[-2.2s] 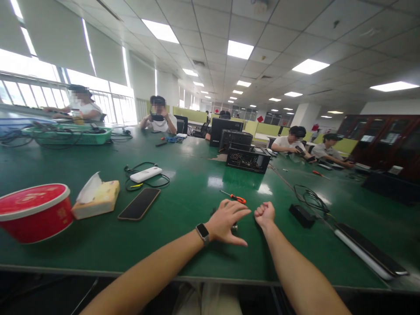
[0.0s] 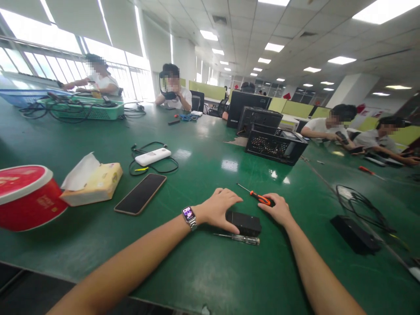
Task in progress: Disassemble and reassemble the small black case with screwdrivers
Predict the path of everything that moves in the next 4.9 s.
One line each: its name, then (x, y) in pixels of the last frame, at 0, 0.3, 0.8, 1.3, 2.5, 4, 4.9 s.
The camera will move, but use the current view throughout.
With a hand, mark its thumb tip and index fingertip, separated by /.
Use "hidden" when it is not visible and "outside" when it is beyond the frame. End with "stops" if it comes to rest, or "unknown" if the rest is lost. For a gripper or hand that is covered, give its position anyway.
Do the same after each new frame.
small black case: (244, 224) (243, 221) (242, 221) (240, 223) (239, 222) (235, 223) (233, 216)
orange-handled screwdriver: (257, 196) (278, 197) (280, 194) (284, 189) (255, 196) (267, 189) (265, 187)
left hand: (241, 234)/(246, 203) (236, 226)/(236, 211) (233, 227)/(233, 212) (232, 227)/(233, 213) (233, 227)/(232, 213) (230, 226)/(230, 213) (230, 219)/(229, 208)
right hand: (263, 203)/(269, 198) (290, 199)/(285, 202) unknown

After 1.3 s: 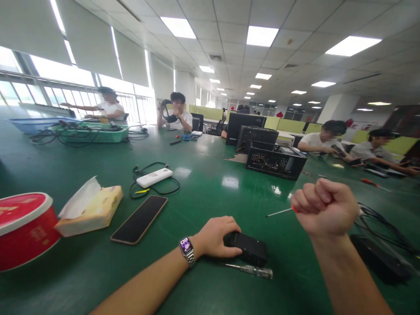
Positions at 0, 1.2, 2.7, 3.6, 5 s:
small black case: (248, 249) (247, 248) (243, 249) (240, 241) (240, 240)
orange-handled screwdriver: (293, 209) (263, 217) (274, 209) (273, 206) (270, 206)
left hand: (241, 255)/(240, 237) (242, 254)/(239, 238) (239, 254)/(237, 238) (238, 244)/(235, 231) (237, 245)/(235, 232)
right hand: (319, 180)/(328, 203) (260, 189)/(267, 204) (276, 206)/(267, 201) (270, 203)/(264, 196) (270, 201)/(264, 192)

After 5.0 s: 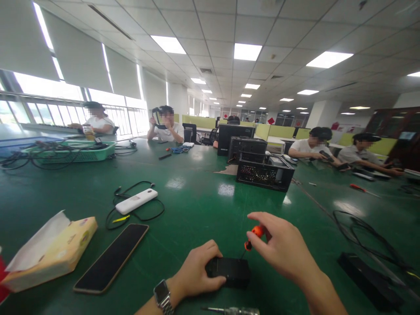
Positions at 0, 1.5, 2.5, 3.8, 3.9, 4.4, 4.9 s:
small black case: (229, 271) (229, 272) (229, 271) (227, 259) (227, 259) (228, 262) (228, 269)
orange-handled screwdriver: (251, 242) (250, 241) (251, 244) (247, 230) (247, 229) (246, 236) (253, 248)
left hand: (223, 282)/(221, 266) (223, 282)/(221, 265) (222, 282)/(221, 266) (221, 266)/(221, 253) (221, 266)/(222, 253) (222, 270)/(222, 256) (223, 277)/(222, 261)
right hand: (253, 232)/(247, 220) (255, 233)/(248, 226) (252, 234)/(247, 225) (252, 218)/(249, 215) (254, 218)/(248, 212) (250, 224)/(247, 220) (259, 236)/(261, 232)

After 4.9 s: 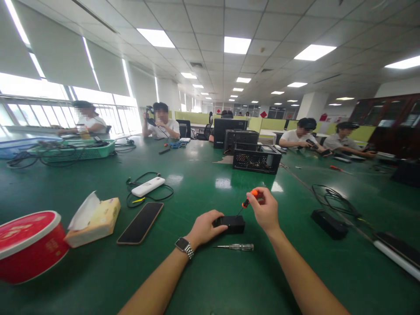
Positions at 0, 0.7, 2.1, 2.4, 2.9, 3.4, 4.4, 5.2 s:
small black case: (230, 224) (246, 235) (246, 235) (244, 240) (234, 257) stops
orange-handled screwdriver: (247, 202) (267, 208) (269, 213) (266, 213) (255, 230) (252, 225) (248, 222) (247, 222)
clear-handled tester screwdriver: (236, 247) (238, 247) (186, 221) stops
left hand: (226, 228)/(225, 220) (229, 258)/(227, 237) (234, 243)/(227, 213) (240, 245)/(236, 230) (229, 264)/(226, 246) (228, 261)/(225, 245) stops
right hand: (250, 193)/(252, 192) (270, 200)/(271, 198) (272, 206)/(272, 200) (272, 204)/(267, 197) (250, 215)/(268, 225) (255, 211)/(264, 209) (248, 209)/(260, 209) (250, 210)/(254, 205)

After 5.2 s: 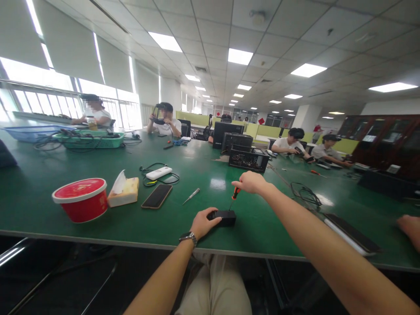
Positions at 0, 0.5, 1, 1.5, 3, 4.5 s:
right hand: (238, 187)/(241, 185) (238, 186)/(243, 185) (240, 187)/(242, 184) (235, 187)/(243, 188) (228, 188)/(239, 192) (229, 192)/(229, 189)

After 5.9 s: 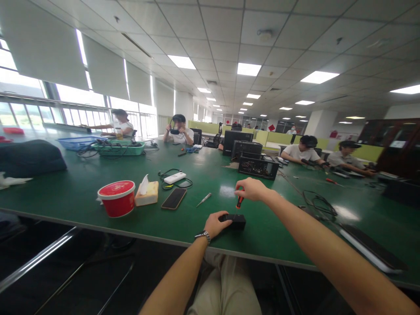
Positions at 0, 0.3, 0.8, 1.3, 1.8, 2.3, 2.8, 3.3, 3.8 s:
orange-handled screwdriver: (239, 204) (237, 202) (238, 201) (239, 202) (238, 202) (249, 192) (271, 207) stops
left hand: (231, 222)/(229, 215) (231, 222)/(229, 215) (231, 222)/(229, 215) (231, 222)/(229, 216) (231, 222)/(229, 216) (230, 221)/(229, 215) (230, 221)/(229, 215) (229, 218)/(227, 213) (204, 205)/(201, 202)
right hand: (237, 193)/(237, 189) (237, 194)/(237, 189) (239, 194)/(237, 189) (238, 193)/(239, 189) (239, 194)/(240, 191) (256, 194)/(259, 193) (283, 214)/(283, 213) (274, 221)/(275, 219) (270, 224)/(270, 222)

